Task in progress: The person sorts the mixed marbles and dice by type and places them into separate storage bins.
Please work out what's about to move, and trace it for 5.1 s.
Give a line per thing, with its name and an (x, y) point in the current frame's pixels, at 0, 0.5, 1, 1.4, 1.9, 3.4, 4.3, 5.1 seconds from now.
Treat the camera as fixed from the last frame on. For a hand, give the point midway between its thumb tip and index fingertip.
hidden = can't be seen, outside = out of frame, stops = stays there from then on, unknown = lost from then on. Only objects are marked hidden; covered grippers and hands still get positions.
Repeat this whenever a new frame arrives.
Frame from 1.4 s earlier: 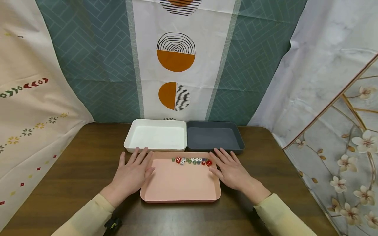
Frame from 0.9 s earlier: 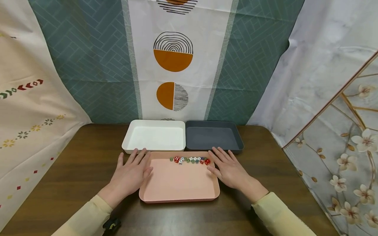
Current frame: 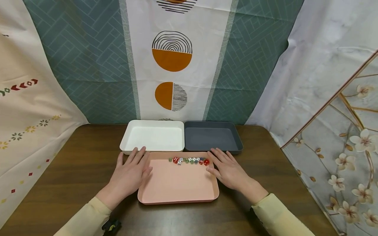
red die: (206, 162) (206, 162) (206, 162) (206, 162) (206, 162) (205, 164) (205, 161) (202, 147)
right hand: (206, 162) (206, 162) (205, 162) (203, 162) (204, 163) (204, 167) (204, 166) (200, 151)

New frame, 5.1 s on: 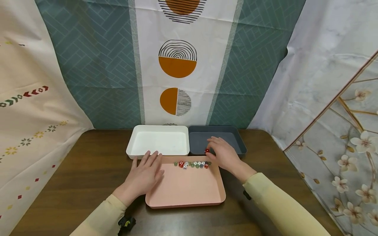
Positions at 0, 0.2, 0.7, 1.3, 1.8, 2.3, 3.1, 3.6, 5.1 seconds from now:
red die: (207, 151) (205, 149) (200, 145) (195, 143) (193, 144) stops
right hand: (205, 154) (204, 152) (199, 148) (194, 145) (191, 145) (190, 147) (191, 145) (191, 147) (178, 166)

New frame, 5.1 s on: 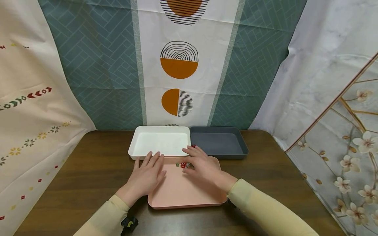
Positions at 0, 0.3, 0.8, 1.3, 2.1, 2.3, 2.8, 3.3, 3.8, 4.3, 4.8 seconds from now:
red die: (183, 165) (183, 165) (183, 167) (184, 167) (184, 167) (184, 166) (188, 162) (195, 156) (200, 151) (203, 146) (201, 145)
right hand: (180, 167) (179, 167) (180, 167) (180, 168) (181, 167) (180, 167) (186, 166) (193, 160) (198, 155) (201, 150) (200, 148)

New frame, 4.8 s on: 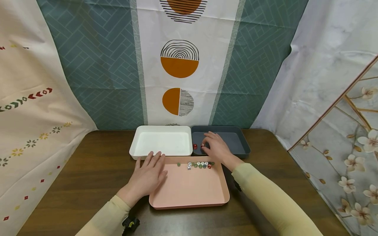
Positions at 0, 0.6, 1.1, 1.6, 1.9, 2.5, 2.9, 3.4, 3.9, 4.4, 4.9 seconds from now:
right hand: (201, 147) (199, 146) (199, 145) (199, 146) (200, 147) (199, 146) (200, 146) (202, 149) (202, 155) (204, 164) (207, 165)

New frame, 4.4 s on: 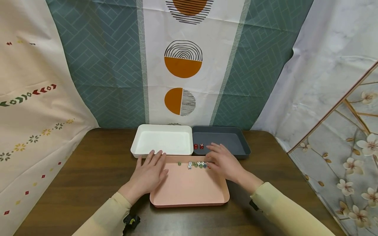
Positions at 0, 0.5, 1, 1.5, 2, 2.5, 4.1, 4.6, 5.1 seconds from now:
small red die: (210, 166) (210, 166) (210, 166) (210, 167) (210, 168) (211, 167) (214, 158) (214, 154) (216, 148)
right hand: (205, 163) (208, 165) (208, 168) (208, 169) (209, 171) (209, 170) (212, 162) (213, 157) (214, 151)

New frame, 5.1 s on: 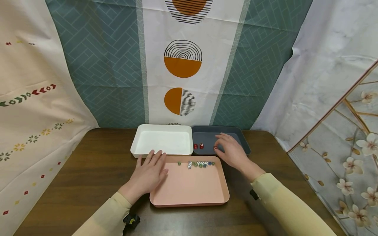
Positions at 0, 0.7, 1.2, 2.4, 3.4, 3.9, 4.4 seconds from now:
small red die: (216, 148) (216, 144) (213, 144) (209, 145) stops
right hand: (214, 150) (214, 147) (211, 145) (208, 147) stops

